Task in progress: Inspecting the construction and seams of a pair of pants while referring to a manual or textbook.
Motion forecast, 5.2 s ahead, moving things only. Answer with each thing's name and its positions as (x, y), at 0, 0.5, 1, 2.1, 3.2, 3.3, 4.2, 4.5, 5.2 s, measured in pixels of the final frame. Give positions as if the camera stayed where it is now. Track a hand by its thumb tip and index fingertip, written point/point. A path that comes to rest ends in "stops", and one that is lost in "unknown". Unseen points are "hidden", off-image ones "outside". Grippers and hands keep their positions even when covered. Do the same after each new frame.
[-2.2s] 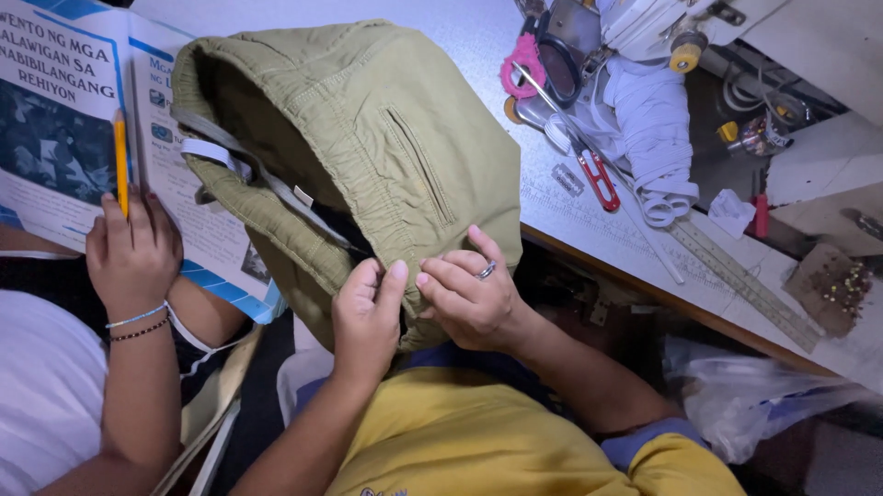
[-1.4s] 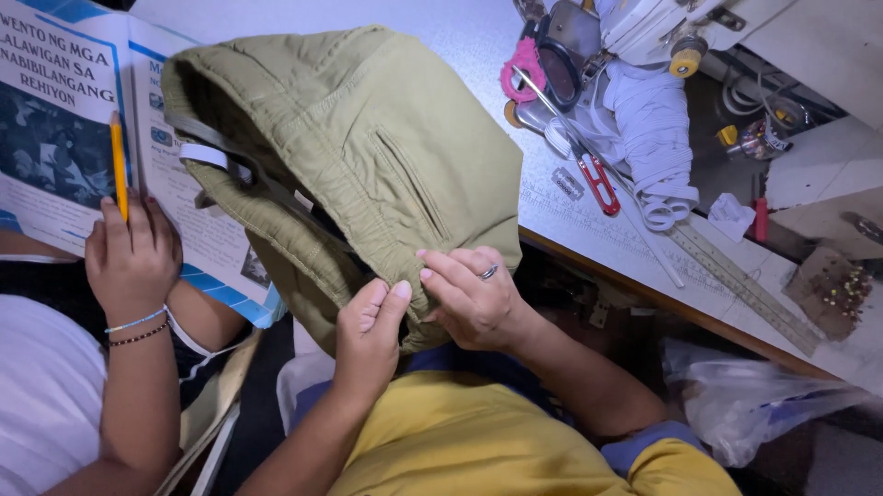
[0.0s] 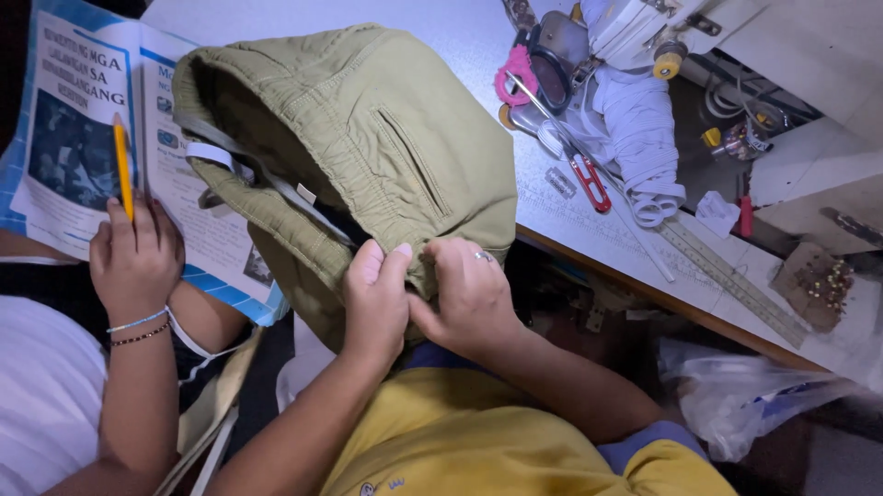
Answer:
olive green pants: (356, 172) (363, 179) (368, 184) (350, 183) (408, 194) (406, 199) (390, 195) stops
left hand: (401, 252)/(402, 269) (390, 236)/(384, 259) (397, 259)/(403, 287) (464, 191)/(421, 174) (342, 343)/(298, 353) (330, 344)/(286, 347) (435, 212)/(436, 239) (475, 251)/(438, 249) (406, 247)/(415, 268)
right hand: (409, 286)/(428, 255) (437, 319)/(430, 306) (423, 280)/(419, 227) (416, 41)/(442, 61) unknown

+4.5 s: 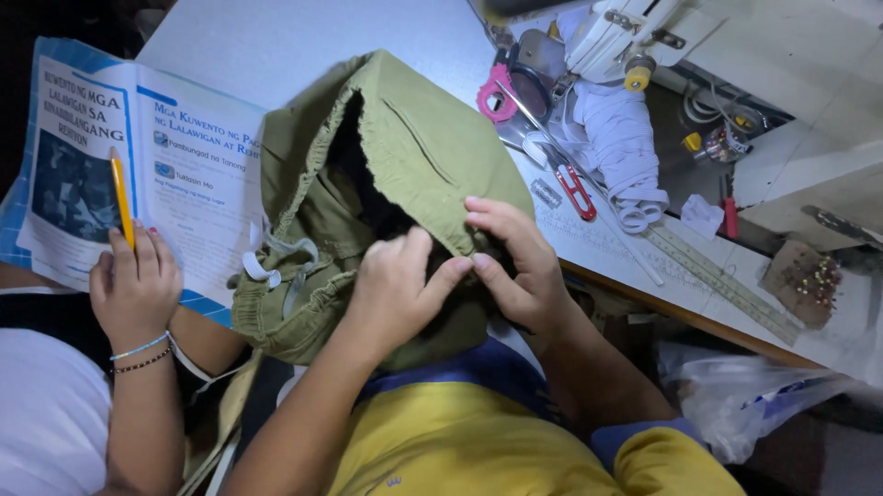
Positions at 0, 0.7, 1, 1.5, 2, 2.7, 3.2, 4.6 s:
left hand: (462, 263)/(427, 263) (398, 263)/(408, 282) (406, 264)/(414, 292) (410, 275)/(423, 301) (414, 286)/(416, 315) (396, 273)/(405, 288) (407, 292)/(412, 321) (408, 278)/(407, 316)
right hand: (471, 256)/(471, 214) (443, 313)/(434, 281) (433, 311)/(438, 274) (438, 326)/(431, 260) (437, 319)/(430, 272) (436, 322)/(427, 297) (430, 319)/(433, 292) (441, 323)/(429, 277)

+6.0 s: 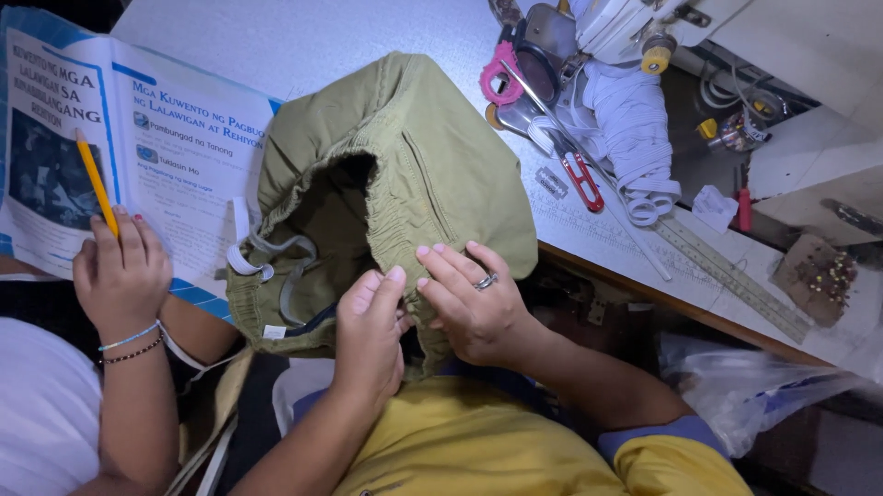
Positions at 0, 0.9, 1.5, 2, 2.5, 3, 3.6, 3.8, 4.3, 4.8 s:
left hand: (396, 274)/(402, 293) (407, 290)/(408, 300) (396, 290)/(404, 297) (388, 292)/(399, 302) (387, 294)/(395, 309) (400, 280)/(400, 294) (382, 245)/(388, 254) (393, 245)/(398, 255) (367, 214)/(366, 226) (397, 274)/(412, 283)
right hand: (430, 330)/(417, 282) (440, 350)/(425, 311) (431, 341)/(423, 289) (426, 344)/(420, 288) (419, 332)/(419, 284) (427, 329)/(418, 302) (426, 343)/(451, 297) (420, 298)/(452, 253) (444, 328)/(438, 301) (416, 331)/(424, 284)

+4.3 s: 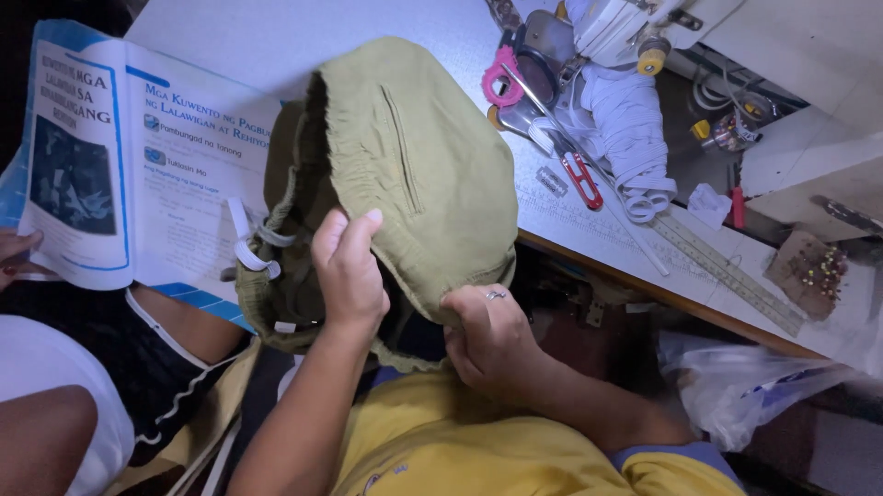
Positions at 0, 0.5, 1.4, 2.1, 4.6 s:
olive green pants: (389, 197) (384, 203) (386, 211) (398, 216) (422, 159)
left hand: (372, 214)/(371, 226) (403, 270)/(417, 279) (406, 296)/(398, 320) (300, 119)/(282, 106) (165, 262)/(171, 272)
right hand: (449, 323)/(443, 297) (424, 324)/(430, 279) (422, 327)/(422, 289) (469, 371)/(460, 338) (575, 240)/(590, 220)

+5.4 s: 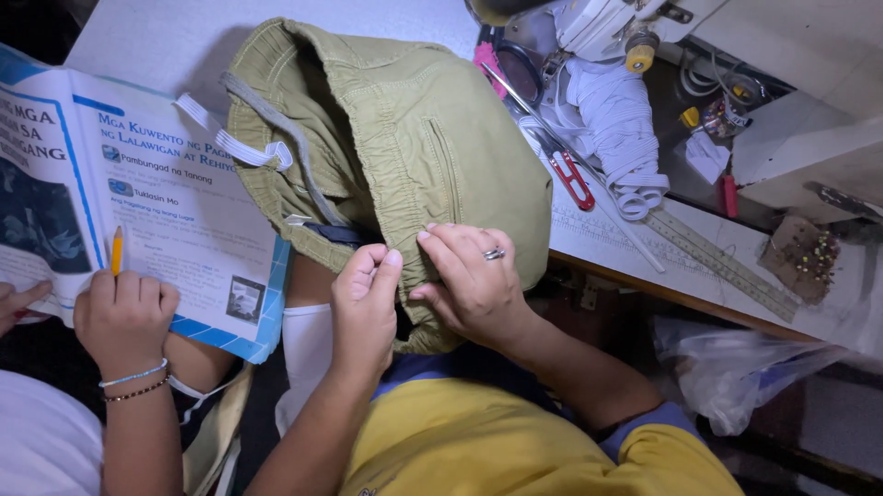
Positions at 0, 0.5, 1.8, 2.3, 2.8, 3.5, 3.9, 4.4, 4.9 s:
olive green pants: (393, 176) (394, 180) (398, 187) (396, 189) (391, 189) (394, 188) (395, 192) stops
left hand: (390, 251)/(398, 261) (400, 257)/(400, 271) (397, 272)/(400, 283) (386, 260)/(392, 265) (389, 270)/(390, 281) (406, 271)/(402, 279) (418, 281)/(421, 295) (401, 267)/(401, 301) (402, 278)/(401, 310)
right hand: (408, 293)/(419, 240) (419, 296)/(423, 262) (425, 312)/(425, 278) (408, 330)/(416, 276) (425, 325)/(418, 266) (432, 320)/(427, 273) (438, 326)/(428, 281) (439, 328)/(422, 292) (444, 324)/(421, 300)

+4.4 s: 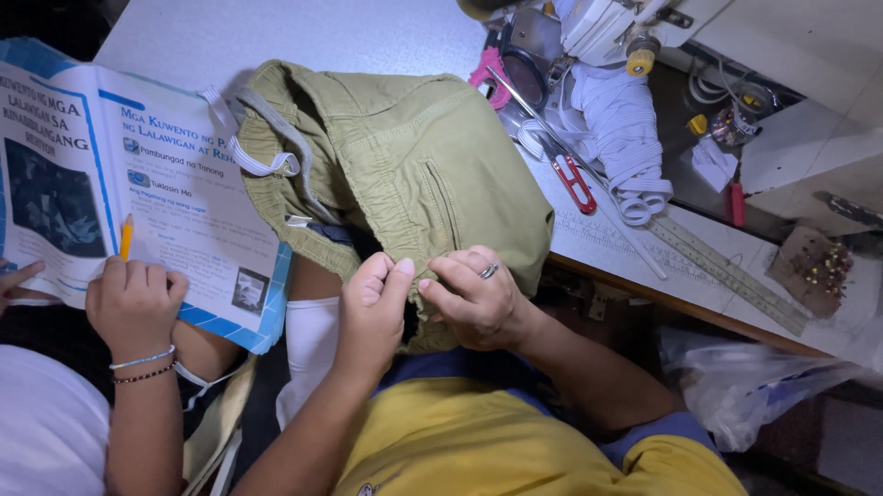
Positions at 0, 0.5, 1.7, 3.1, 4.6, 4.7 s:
left hand: (401, 262)/(399, 296) (401, 273)/(399, 305) (397, 234)/(406, 241) (403, 230)/(405, 246) (394, 266)/(394, 288) (396, 266)/(395, 288)
right hand: (433, 322)/(418, 286) (438, 318)/(417, 294) (407, 319)/(440, 276) (433, 275)/(417, 255) (411, 307)/(413, 268) (418, 302)/(414, 269)

